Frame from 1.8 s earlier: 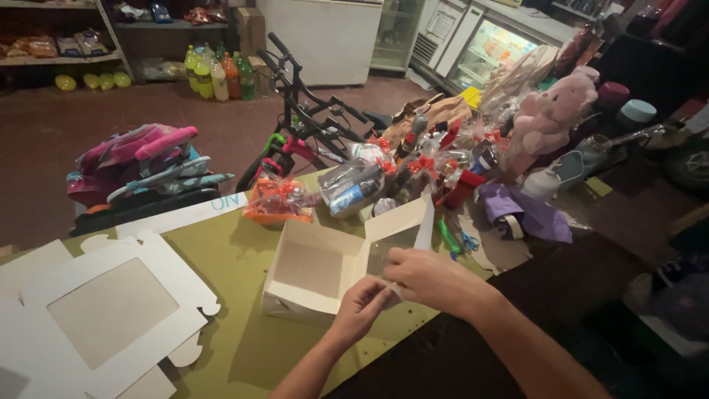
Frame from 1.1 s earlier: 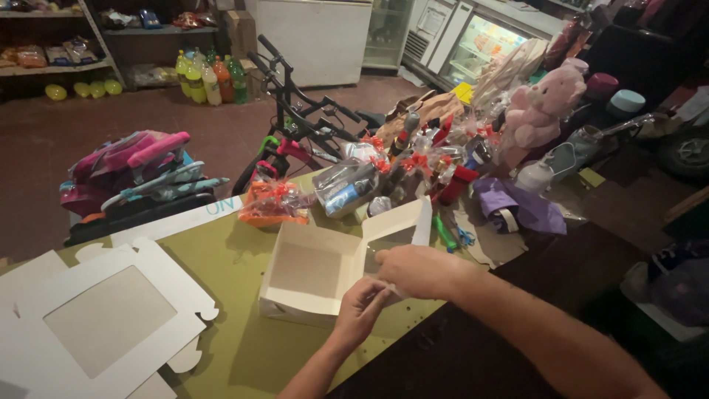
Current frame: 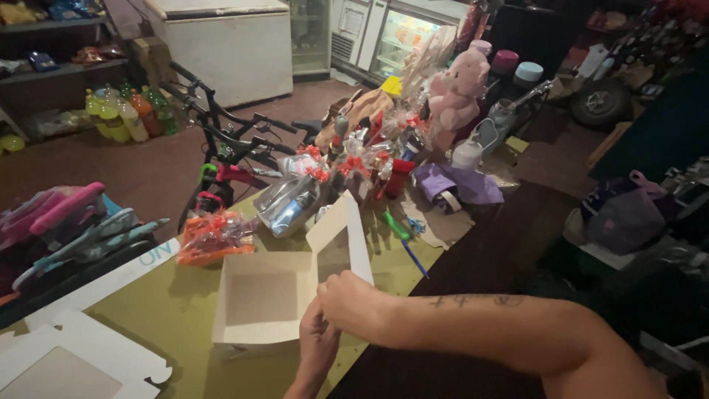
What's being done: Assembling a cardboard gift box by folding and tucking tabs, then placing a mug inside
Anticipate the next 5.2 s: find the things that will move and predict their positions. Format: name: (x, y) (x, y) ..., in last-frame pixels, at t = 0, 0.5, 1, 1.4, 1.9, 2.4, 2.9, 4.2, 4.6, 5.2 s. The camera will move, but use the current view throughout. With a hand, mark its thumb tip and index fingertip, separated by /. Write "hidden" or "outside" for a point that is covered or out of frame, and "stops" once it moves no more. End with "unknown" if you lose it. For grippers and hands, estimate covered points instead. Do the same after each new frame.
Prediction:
white cardboard gift box with window lid: (295, 286) (287, 283) (286, 283) (288, 283) (288, 282) (283, 279) (273, 296) (296, 304) (292, 312) (279, 320)
left hand: (344, 309)/(342, 296) (337, 305)/(336, 307) (337, 301)/(338, 302) (337, 300)/(340, 301) (335, 297)/(337, 296) (325, 303)/(326, 305) (321, 349)/(319, 356) (339, 389)/outside outside outside
right hand: (347, 314)/(341, 307) (333, 302)/(337, 296) (337, 293)/(345, 290) (336, 302)/(345, 290) (349, 291)/(331, 289) (342, 294)/(341, 282) (347, 364)/(332, 353) (366, 395)/(362, 385) outside outside

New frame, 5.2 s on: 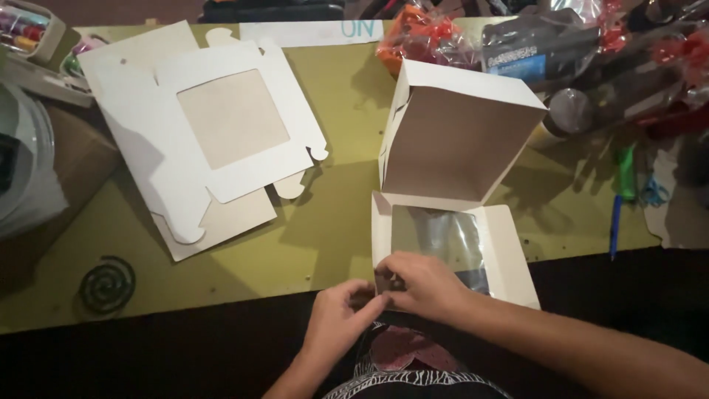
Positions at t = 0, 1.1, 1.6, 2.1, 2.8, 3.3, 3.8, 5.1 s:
white cardboard gift box with window lid: (449, 188) (452, 178) (451, 183) (454, 191) (454, 191) (456, 192) (448, 176) (511, 153)
left hand: (385, 298)/(377, 304) (367, 282)/(373, 282) (363, 284)/(370, 286) (357, 273)/(356, 281) (354, 271)/(356, 278) (361, 275)/(359, 278) (330, 201)/(326, 203) (485, 233)/(479, 229)
right hand: (382, 297)/(382, 280) (369, 276)/(370, 272) (370, 279)/(372, 278) (365, 279)/(370, 281) (360, 278)/(366, 280) (368, 269)/(380, 266) (481, 273)/(464, 257) (491, 213)/(478, 226)

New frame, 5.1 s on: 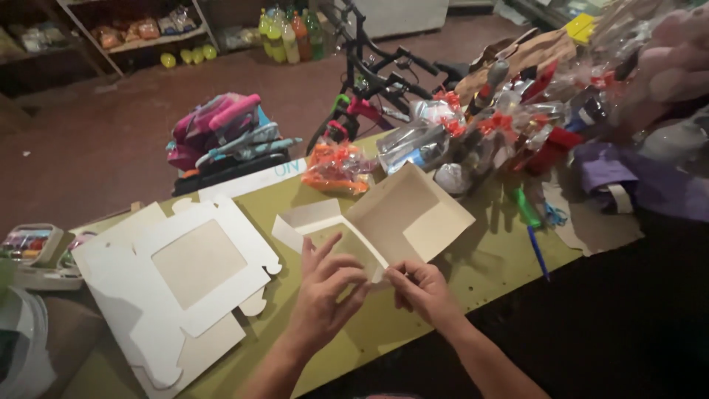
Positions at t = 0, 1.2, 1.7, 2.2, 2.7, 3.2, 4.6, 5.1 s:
white cardboard gift box with window lid: (377, 227) (376, 231) (373, 233) (368, 231) (370, 228) (389, 232) (393, 234) (395, 239)
left hand: (369, 287)/(364, 285) (363, 312)/(355, 304) (352, 301)/(337, 291) (342, 313)/(329, 305) (333, 313)/(333, 305) (341, 304)/(323, 301) (349, 301)/(335, 295) (347, 297)/(336, 284)
right hand: (388, 272)/(385, 285) (355, 292)/(360, 306) (359, 299)/(359, 287) (353, 304)/(371, 293) (352, 306)/(367, 300) (354, 303)/(369, 290) (349, 306)/(366, 297) (357, 299)/(370, 288)

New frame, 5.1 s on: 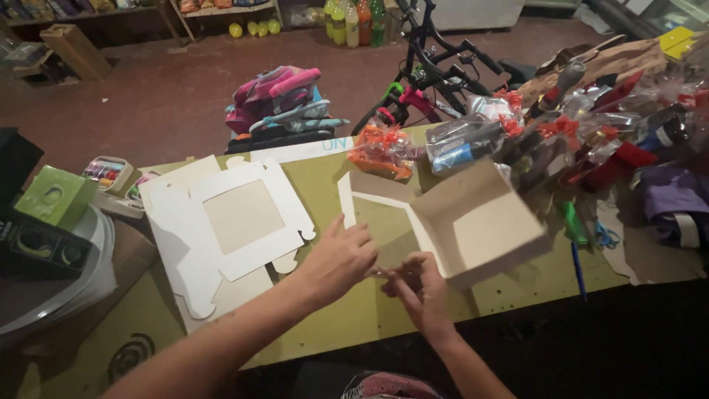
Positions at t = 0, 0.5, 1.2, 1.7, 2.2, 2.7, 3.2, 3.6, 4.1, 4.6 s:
white cardboard gift box with window lid: (434, 227) (456, 250) (414, 242) (428, 272) (430, 272) (424, 280) (436, 268) (471, 243) stops
left hand: (378, 272)/(370, 258) (400, 307)/(379, 261) (369, 224)/(377, 224) (387, 234)/(392, 238) (388, 241)/(382, 237) (386, 252)/(378, 254) (393, 237)/(391, 240) (335, 306)/(341, 302) (325, 383)/(315, 386) (325, 396)/(319, 390)
right hand: (388, 276)/(402, 268) (411, 265)/(413, 268) (466, 285)/(483, 267) (476, 270)/(489, 237) (470, 253)/(478, 249) (467, 267)/(480, 259) (476, 251)/(479, 261) (507, 283)/(530, 263) (510, 310)/(525, 301) (512, 319)/(522, 309)

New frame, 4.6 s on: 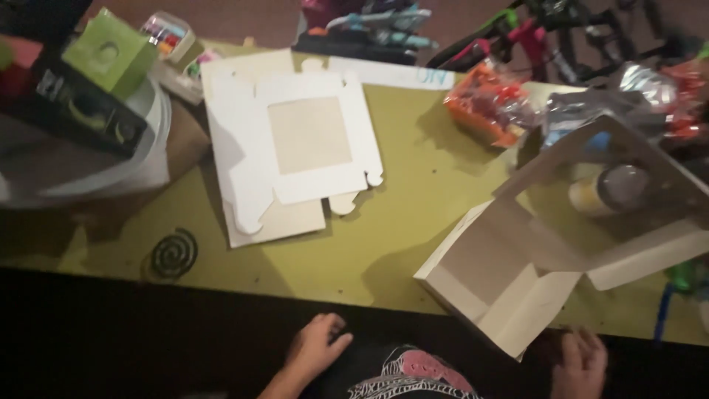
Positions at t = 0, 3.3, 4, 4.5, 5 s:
left hand: (349, 337)/(344, 329) outside unknown

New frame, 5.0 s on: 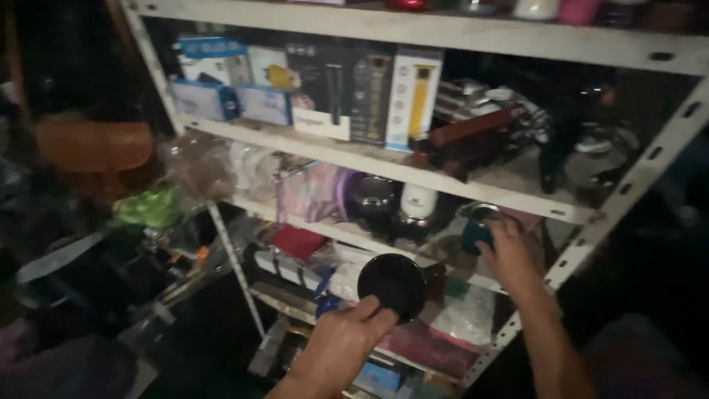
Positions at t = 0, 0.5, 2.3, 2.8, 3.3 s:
black mug with flower pattern: (392, 288) (351, 319) hidden hidden hidden
left hand: (383, 334)/(391, 324) (347, 355)/(355, 345) unknown

